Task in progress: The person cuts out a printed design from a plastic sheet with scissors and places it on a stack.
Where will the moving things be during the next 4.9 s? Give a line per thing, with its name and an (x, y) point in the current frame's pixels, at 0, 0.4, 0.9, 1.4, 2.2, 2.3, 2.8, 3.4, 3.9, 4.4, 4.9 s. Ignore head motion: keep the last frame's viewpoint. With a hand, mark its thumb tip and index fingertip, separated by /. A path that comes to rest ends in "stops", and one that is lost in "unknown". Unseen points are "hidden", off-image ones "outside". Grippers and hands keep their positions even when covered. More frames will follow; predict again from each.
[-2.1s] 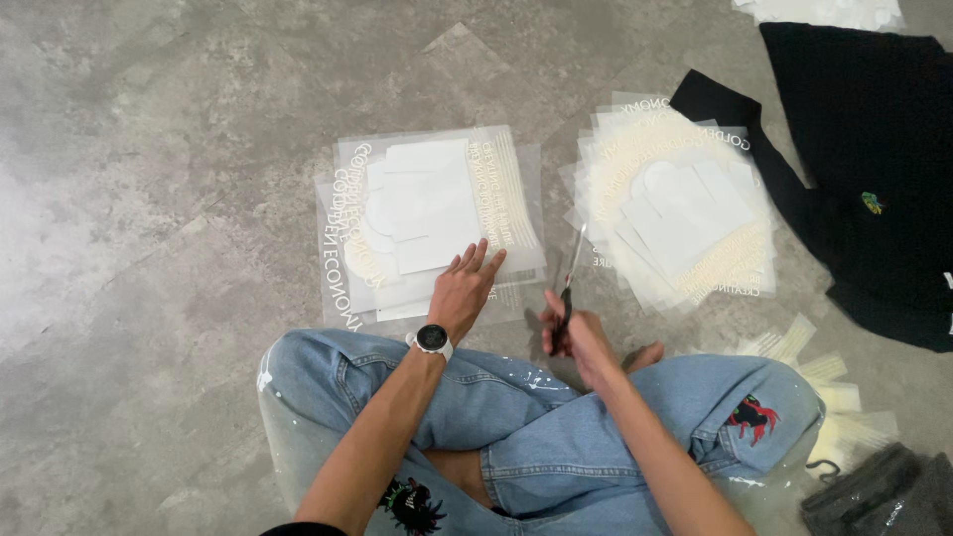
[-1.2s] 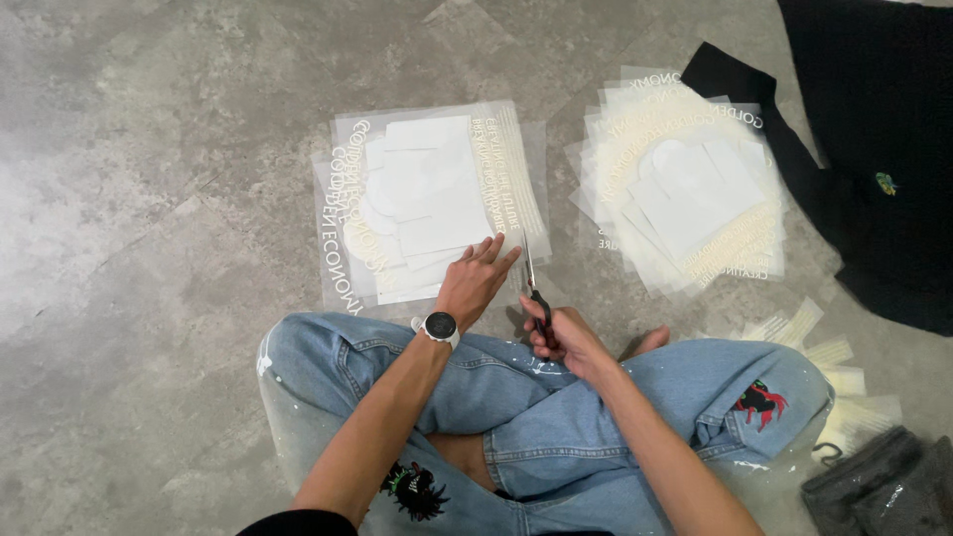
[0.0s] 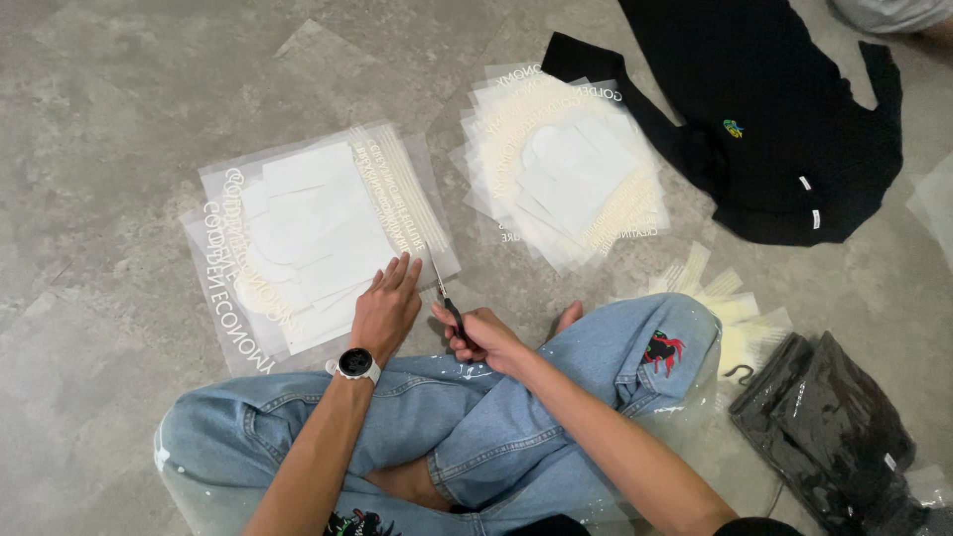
black-handled scissors: (445, 298) (443, 298) (440, 295) (439, 292) (436, 282) (437, 284) (436, 277) (433, 268) (432, 261) (428, 257) (427, 251)
left hand: (414, 290)/(423, 261) (413, 292)/(422, 262) (412, 292)/(427, 266) (413, 293)/(428, 267) (416, 298)/(432, 272) stops
right hand: (425, 305)/(442, 332) (427, 310)/(442, 335) (424, 305)/(439, 333) (426, 302)/(440, 330) (426, 289)/(437, 317) (425, 292)/(437, 318) (425, 284)/(438, 310) (420, 274)/(434, 300) (416, 268)/(433, 293) (415, 266)/(430, 290) (412, 260)/(435, 279)

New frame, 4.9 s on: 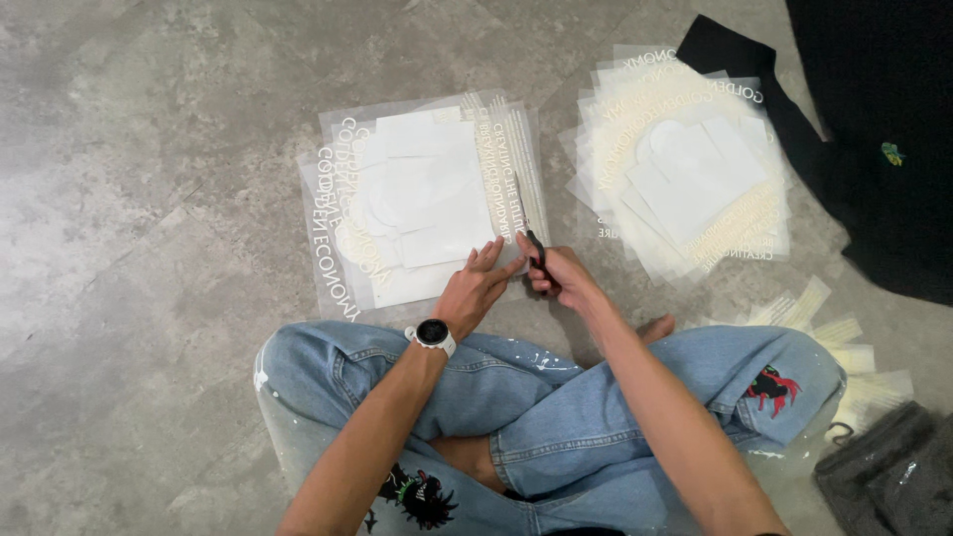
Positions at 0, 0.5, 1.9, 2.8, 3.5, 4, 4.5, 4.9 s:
black-handled scissors: (529, 231) (530, 225) (528, 197) (528, 179) (525, 163) (528, 162) (543, 154) (566, 199)
translucent printed plastic sheet: (432, 188) (435, 189) (435, 197) (437, 206) (436, 213) (437, 214) (441, 218) (431, 218)
narrow plastic strip with small text: hidden hidden (534, 156) (534, 156) (534, 156) (534, 156) (547, 164) (544, 184)
left hand: (507, 279)/(528, 257) (510, 282)/(529, 259) (511, 283)/(534, 262) (514, 287)/(536, 265) (514, 290)/(536, 269) (514, 290)/(537, 270) (516, 292)/(539, 272) (492, 251)/(493, 220)
right hand: (512, 237)/(530, 261) (513, 233)/(533, 257) (508, 193)/(524, 224) (512, 173)/(518, 207) (508, 155)/(518, 189) (511, 158)/(523, 188) (522, 156)/(530, 188) (544, 228)/(564, 230)

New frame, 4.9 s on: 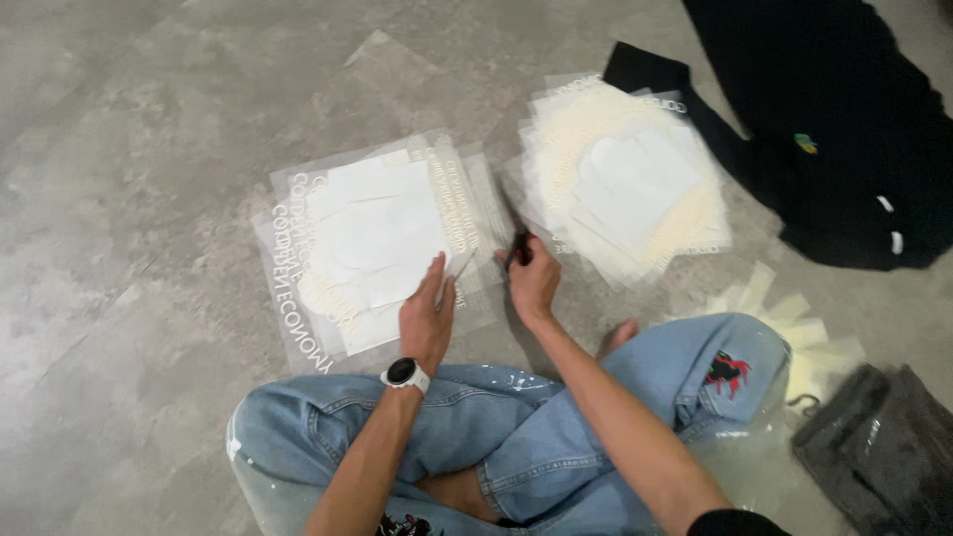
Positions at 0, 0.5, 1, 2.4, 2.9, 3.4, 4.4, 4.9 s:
black-handled scissors: (515, 222) (540, 216) (867, 283) (715, 202) (716, 198) (573, 248) (535, 241) (535, 247)
translucent printed plastic sheet: (387, 258) (395, 262) (395, 264) (637, 167) (619, 180) stops
narrow plastic strip with small text: (488, 211) (512, 212) (799, 292) hidden hidden hidden hidden hidden
left hand: (450, 281)/(446, 252) (457, 287)/(453, 281) (474, 292)/(473, 271) (463, 282)/(461, 261) (461, 287)/(443, 254) (456, 291)/(448, 257) (469, 298)/(472, 268) (480, 290)/(474, 272)
right hand: (499, 251)/(518, 251) (525, 243)/(540, 246) (826, 311)/(843, 316) (673, 205)/(683, 215) (679, 197)/(671, 211) (556, 272)/(565, 287) (511, 256)/(517, 262) (514, 256)/(515, 260)

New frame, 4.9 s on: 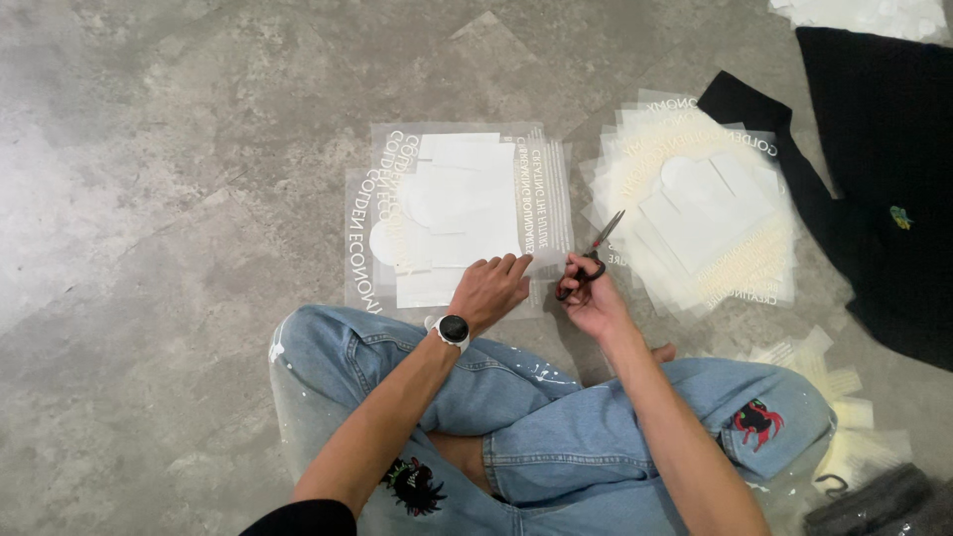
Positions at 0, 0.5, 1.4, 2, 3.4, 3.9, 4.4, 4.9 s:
black-handled scissors: (593, 252) (591, 245) (546, 296) (545, 300) (545, 273) (544, 257) (544, 259) (540, 244)
translucent printed plastic sheet: (466, 199) (463, 206) (445, 204) (446, 204) (449, 208) (453, 211) stops
left hand: (529, 279)/(528, 259) (496, 276)/(523, 241) (493, 274)/(525, 242) (495, 274)/(526, 243) (503, 280)/(531, 248) (505, 287)/(533, 254) stops
right hand: (570, 255)/(570, 259) (563, 255)/(569, 263) (531, 305)/(537, 331) (532, 309)/(542, 335) (532, 279)/(538, 305) (530, 249)/(533, 280) (531, 264)/(535, 291) (526, 242)/(531, 268)

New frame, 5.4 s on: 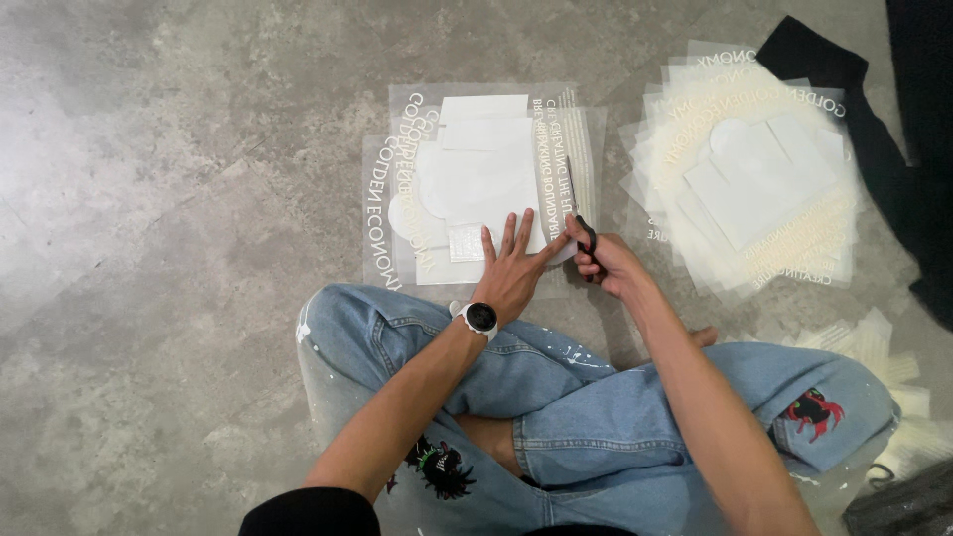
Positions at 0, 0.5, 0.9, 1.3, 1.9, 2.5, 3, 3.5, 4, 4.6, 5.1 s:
black-handled scissors: (576, 214) (575, 201) (578, 195) (577, 190) (577, 181) (581, 171) (582, 160) (623, 209) (664, 193) (903, 398) (741, 216)
translucent printed plastic sheet: (481, 188) (481, 189) (481, 192) (484, 189) (483, 190) (488, 193) (487, 195) (479, 194) (480, 196) (481, 195) (528, 181)
narrow plastic strip with small text: hidden hidden hidden (589, 172) (589, 172) (589, 172) (592, 163) (598, 186) (628, 187) hidden hidden
left hand: (542, 264)/(568, 233) (544, 263)/(571, 229) (545, 267)/(574, 231) (545, 267)/(574, 232) (547, 269)/(578, 233) (548, 273)/(581, 238) (550, 274)/(582, 241) (543, 258)/(564, 216) (533, 240)/(540, 204) (546, 226)/(548, 216) (574, 260)/(579, 250)
right hand: (559, 214)/(577, 244) (555, 201)/(572, 229) (556, 193)/(569, 224) (558, 198)/(574, 223) (556, 180)/(574, 209) (559, 160)/(577, 196) (565, 154)/(582, 191) (598, 227)/(616, 236) (658, 211)/(667, 216) (883, 426)/(877, 425) (709, 225)/(691, 235)

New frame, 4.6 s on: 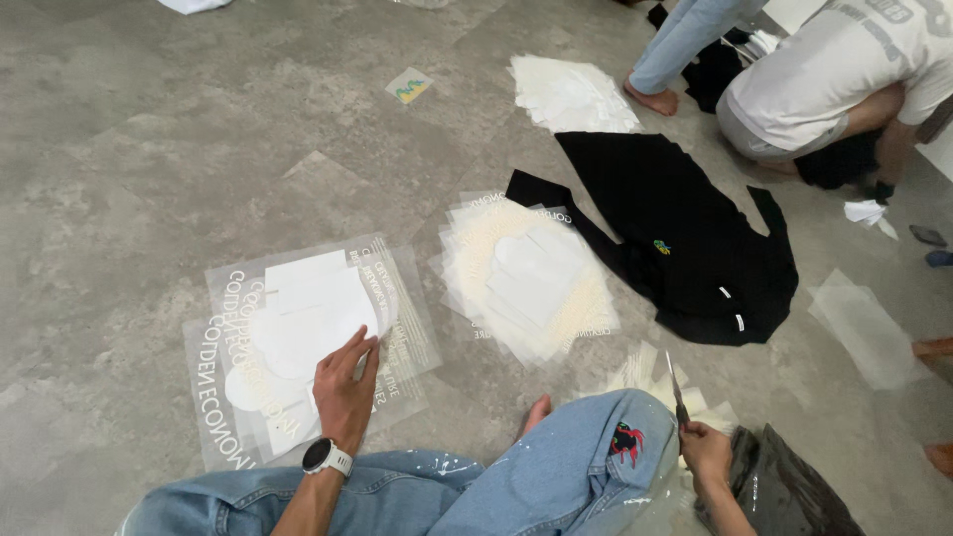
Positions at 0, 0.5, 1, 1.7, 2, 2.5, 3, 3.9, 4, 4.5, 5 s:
black-handled scissors: (679, 402) (516, 303) (480, 276) (617, 286) (518, 304) (461, 364) (438, 397) (434, 397) stops
translucent printed plastic sheet: (310, 339) (350, 317) (409, 317) (524, 278) (499, 262) stops
left hand: (376, 350)/(376, 342) (408, 373)/(408, 363) (434, 391)/(444, 368) (392, 376)/(379, 342) (397, 385)/(377, 351) (383, 375)/(381, 368) (388, 374)/(393, 363) (405, 376)/(407, 372) (407, 378)/(409, 373) (410, 379)/(407, 381) (407, 382)/(413, 361)
right hand: (679, 429)/(676, 429) (498, 316)/(491, 326) (483, 302)/(483, 299) (605, 299)/(603, 310) (502, 325)/(511, 331) (446, 382)/(462, 399) (426, 409)/(441, 434) (423, 407)/(439, 429) (422, 404)/(437, 428) stops

